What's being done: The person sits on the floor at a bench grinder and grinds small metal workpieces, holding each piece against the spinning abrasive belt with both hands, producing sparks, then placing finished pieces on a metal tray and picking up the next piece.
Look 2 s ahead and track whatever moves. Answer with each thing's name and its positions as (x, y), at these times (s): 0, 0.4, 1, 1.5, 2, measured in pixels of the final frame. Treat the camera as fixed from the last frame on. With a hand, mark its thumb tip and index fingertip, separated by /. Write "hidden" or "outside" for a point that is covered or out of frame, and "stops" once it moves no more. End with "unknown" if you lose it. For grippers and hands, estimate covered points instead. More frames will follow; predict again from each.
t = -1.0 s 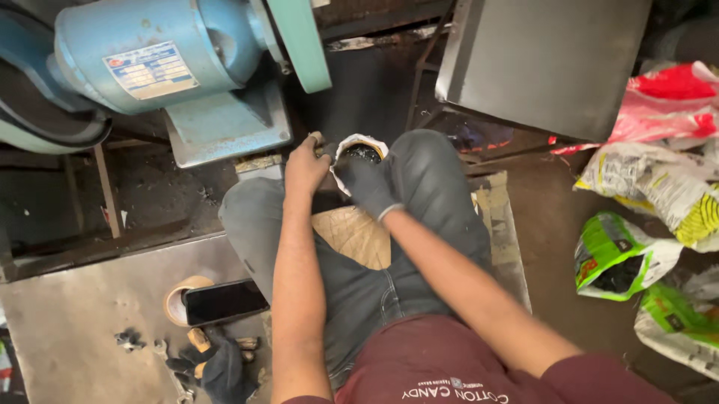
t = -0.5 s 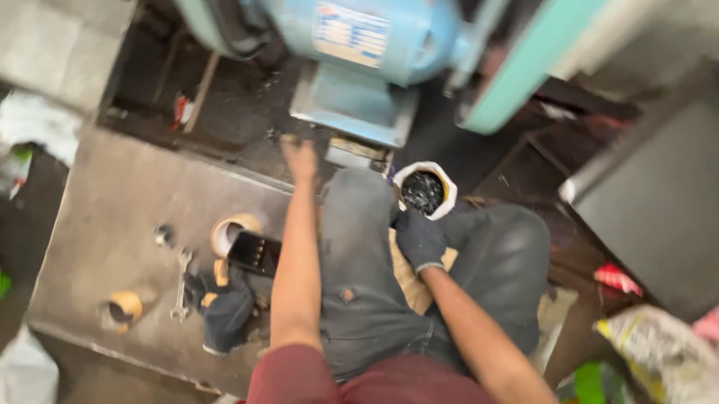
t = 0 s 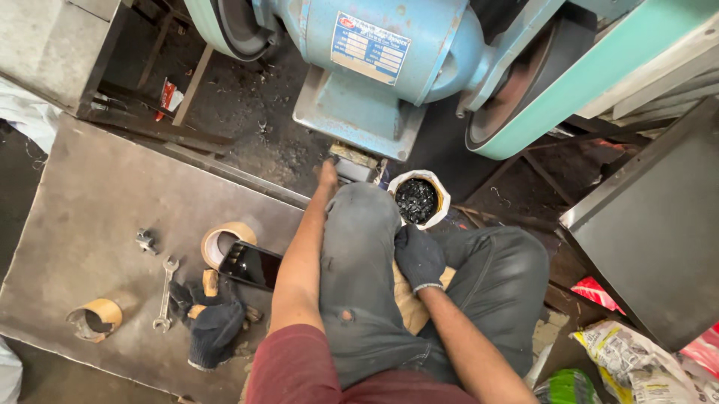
left hand: (341, 139)/(335, 143) (339, 144)/(320, 137) (340, 267)/(319, 239) (351, 281)/(331, 247) (339, 260)/(319, 234)
right hand: (400, 231)/(404, 237) (403, 216)/(405, 216) (530, 225)/(522, 211) (520, 397)/(515, 389) outside

